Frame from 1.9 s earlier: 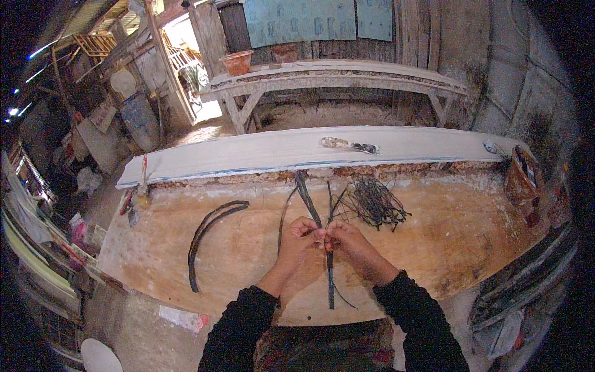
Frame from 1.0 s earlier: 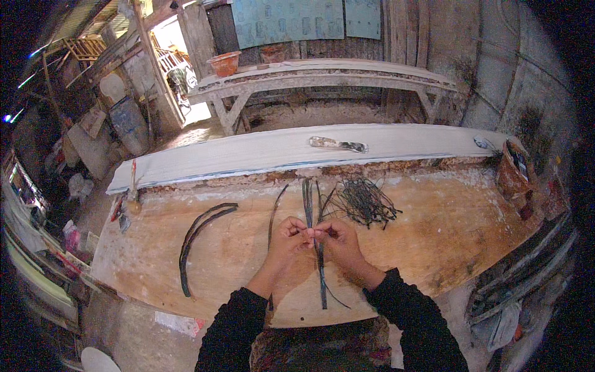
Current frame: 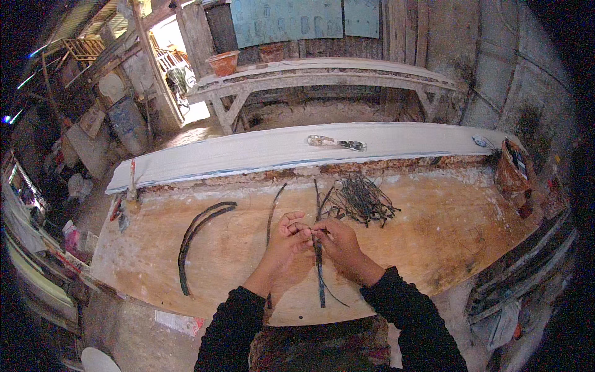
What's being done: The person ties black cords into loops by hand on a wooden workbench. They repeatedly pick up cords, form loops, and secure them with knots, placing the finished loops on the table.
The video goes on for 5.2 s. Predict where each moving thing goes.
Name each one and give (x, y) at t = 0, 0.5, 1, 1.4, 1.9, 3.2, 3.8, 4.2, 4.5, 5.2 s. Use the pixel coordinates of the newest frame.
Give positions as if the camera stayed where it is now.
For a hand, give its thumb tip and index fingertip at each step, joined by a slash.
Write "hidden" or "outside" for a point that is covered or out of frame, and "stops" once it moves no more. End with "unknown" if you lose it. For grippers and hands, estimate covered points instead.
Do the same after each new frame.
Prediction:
black cord: (308, 227) (311, 230) (311, 230) (309, 227) (311, 230) (313, 230) (312, 228) (312, 231) (308, 234) (311, 240)
left hand: (308, 231)/(301, 216) (309, 232)/(304, 214) (312, 234)/(297, 213) (309, 231)/(293, 211) (309, 236)/(301, 216) (310, 236)/(310, 229) stops

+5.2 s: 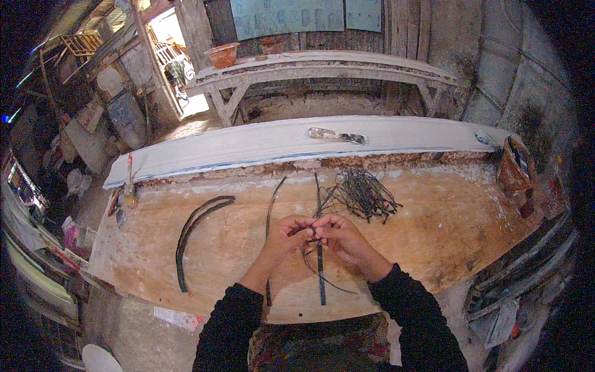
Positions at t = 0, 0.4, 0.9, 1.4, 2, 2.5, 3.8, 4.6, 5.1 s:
black cord: (312, 235) (313, 240) (313, 257) (310, 249) (304, 234) (314, 218) (328, 223) (279, 231) (294, 237)
left hand: (311, 230)/(311, 226) (311, 232)/(311, 232) (306, 241)/(309, 240) (309, 233)/(309, 228) (302, 225)/(298, 213) (312, 232)/(309, 211) (315, 243)/(314, 223) (275, 209)/(271, 208) (292, 217)/(288, 215)
right hand: (319, 229)/(318, 226) (318, 233)/(317, 229) (323, 236)/(327, 230) (314, 232)/(320, 229) (314, 232)/(315, 222) (322, 219)/(324, 217) (339, 211)/(338, 198) (298, 262)/(289, 260) (307, 269)/(301, 264)

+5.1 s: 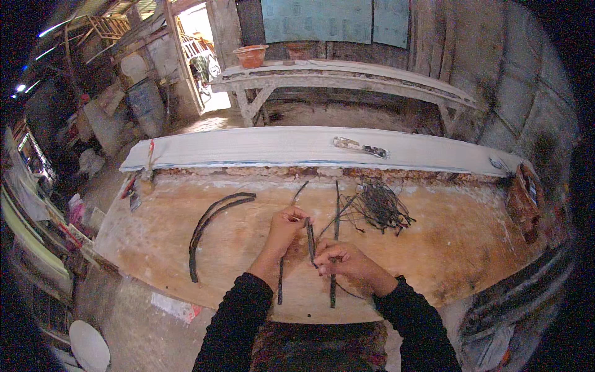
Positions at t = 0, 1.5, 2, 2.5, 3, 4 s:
black cord: (311, 240) (316, 217) (308, 236) (329, 232) (341, 222) (314, 245)
left hand: (310, 221)/(306, 219) (297, 209)/(293, 209) (300, 215)/(299, 214) (327, 238)/(324, 236) (327, 238)/(323, 237) (311, 223)/(310, 223)
right hand: (321, 271)/(316, 267) (340, 229)/(341, 229) (319, 267)/(317, 259) (338, 231)/(344, 230) (359, 212)/(361, 212) (319, 270)/(316, 266)

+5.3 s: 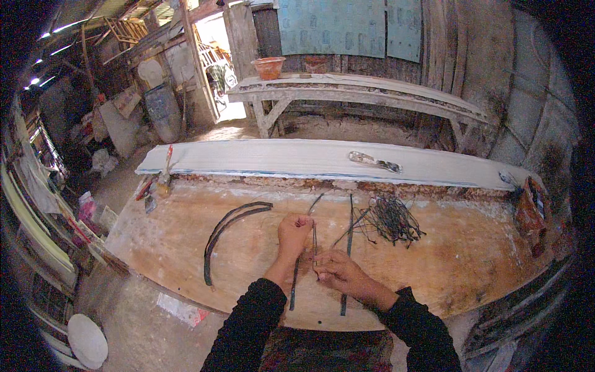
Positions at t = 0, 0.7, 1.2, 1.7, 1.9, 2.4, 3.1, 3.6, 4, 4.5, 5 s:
black cord: (315, 246) (351, 237) (356, 230) (315, 246) (321, 247) (355, 239) (341, 225) (321, 244) (334, 238) (359, 245) (330, 231)
left hand: (311, 220)/(308, 220) (343, 250)/(342, 246) (340, 243)/(336, 244) (310, 222)/(307, 223) (316, 225)/(314, 225) (345, 250)/(345, 247) (323, 227)/(319, 227) (312, 221)/(308, 220) (325, 228)/(323, 226) (352, 269)/(351, 266) (315, 224)/(312, 223)
right hand: (321, 278)/(318, 271) (362, 232)/(363, 228) (372, 225)/(373, 222) (326, 276)/(321, 270) (330, 275)/(326, 272) (366, 230)/(368, 231) (365, 229)/(368, 226) (332, 270)/(331, 267) (343, 252)/(349, 251) (367, 227)/(369, 227) (349, 246)/(353, 246)

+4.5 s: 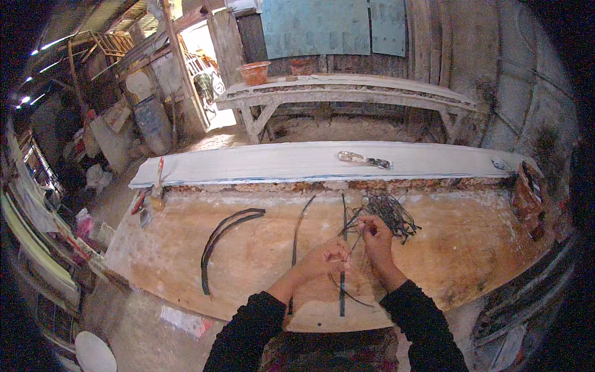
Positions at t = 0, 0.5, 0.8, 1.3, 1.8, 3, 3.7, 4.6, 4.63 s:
black cord: (354, 245) (325, 233) (316, 252) (333, 239) (358, 243) (325, 250) (365, 243) (317, 238) (318, 237)
left hand: (349, 269)/(348, 266) (309, 227)/(306, 225) (312, 228)/(307, 227) (325, 239)/(324, 235) (348, 267)/(346, 264) (317, 233)/(315, 230) (360, 273)/(360, 273) (294, 223)/(293, 228) (294, 225)/(293, 229)
right hand: (362, 226)/(364, 226) (345, 246)/(348, 246) (327, 276)/(325, 274) (345, 243)/(344, 238) (360, 226)/(359, 222) (332, 270)/(331, 266) (362, 223)/(364, 224) (339, 252)/(340, 253) (340, 251)/(341, 252)

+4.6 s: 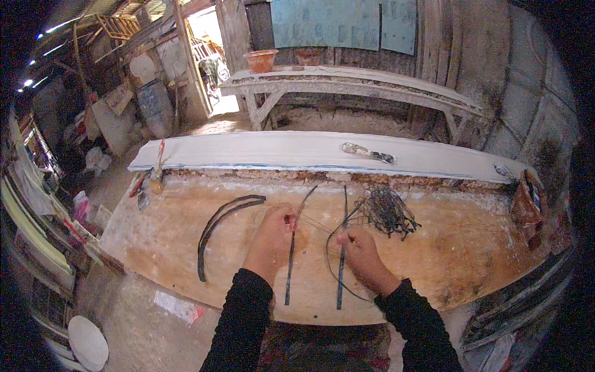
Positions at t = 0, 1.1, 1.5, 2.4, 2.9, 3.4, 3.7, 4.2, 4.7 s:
black cord: (318, 225) (381, 207) hidden hidden hidden hidden hidden hidden hidden
black cord: (326, 249) (325, 240) (322, 227) (333, 218) (350, 203) (361, 171) (350, 182) (340, 181) (326, 179)
left hand: (294, 211)/(293, 215) (329, 240)/(324, 236) (323, 228)/(323, 225) (305, 210)/(307, 205) (304, 215)/(305, 210) (326, 222)/(326, 222) (335, 228)/(338, 228) stops
right hand: (339, 241)/(340, 242) (384, 209)/(387, 212) (368, 216)/(367, 206) (361, 233)/(358, 235) (409, 201)/(402, 189) (365, 215)/(363, 213) (343, 229)/(345, 228) stops

